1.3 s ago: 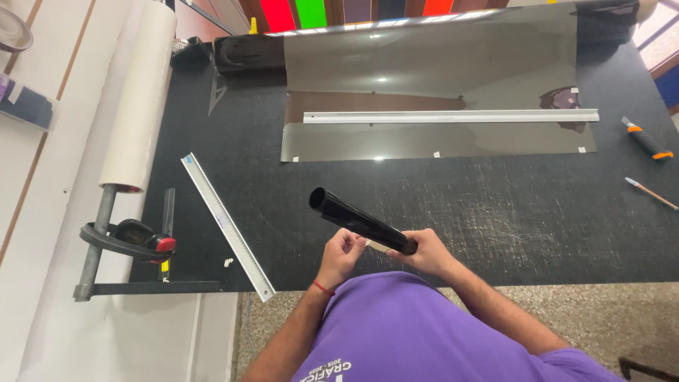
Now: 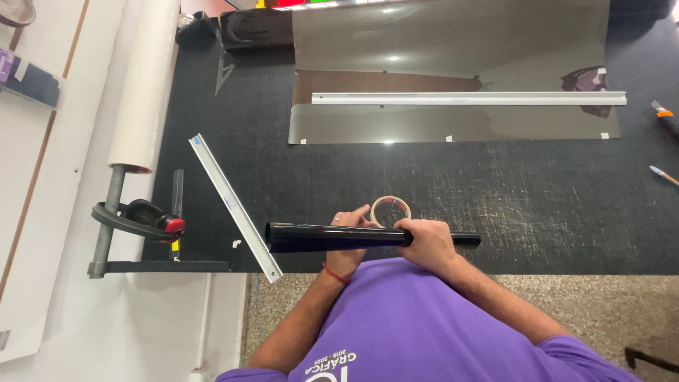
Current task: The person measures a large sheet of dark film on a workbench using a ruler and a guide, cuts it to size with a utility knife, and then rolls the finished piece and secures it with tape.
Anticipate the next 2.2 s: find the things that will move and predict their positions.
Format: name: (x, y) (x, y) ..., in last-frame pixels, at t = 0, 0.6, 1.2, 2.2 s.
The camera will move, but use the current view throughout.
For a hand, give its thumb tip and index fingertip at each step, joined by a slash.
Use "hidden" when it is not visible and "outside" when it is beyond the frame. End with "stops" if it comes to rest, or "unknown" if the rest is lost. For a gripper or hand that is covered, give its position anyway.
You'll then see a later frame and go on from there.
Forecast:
rolled black film: (371, 238) (371, 242) (389, 157) (411, 173)
strip of masking tape: hidden (330, 211) (403, 195) (418, 185)
left hand: (374, 224)/(372, 213) (334, 209)/(334, 208) (404, 197)/(382, 170) (412, 195)/(395, 157)
right hand: (397, 246)/(397, 230) (400, 239)/(396, 224) (384, 188)/(395, 190) (400, 206)/(410, 208)

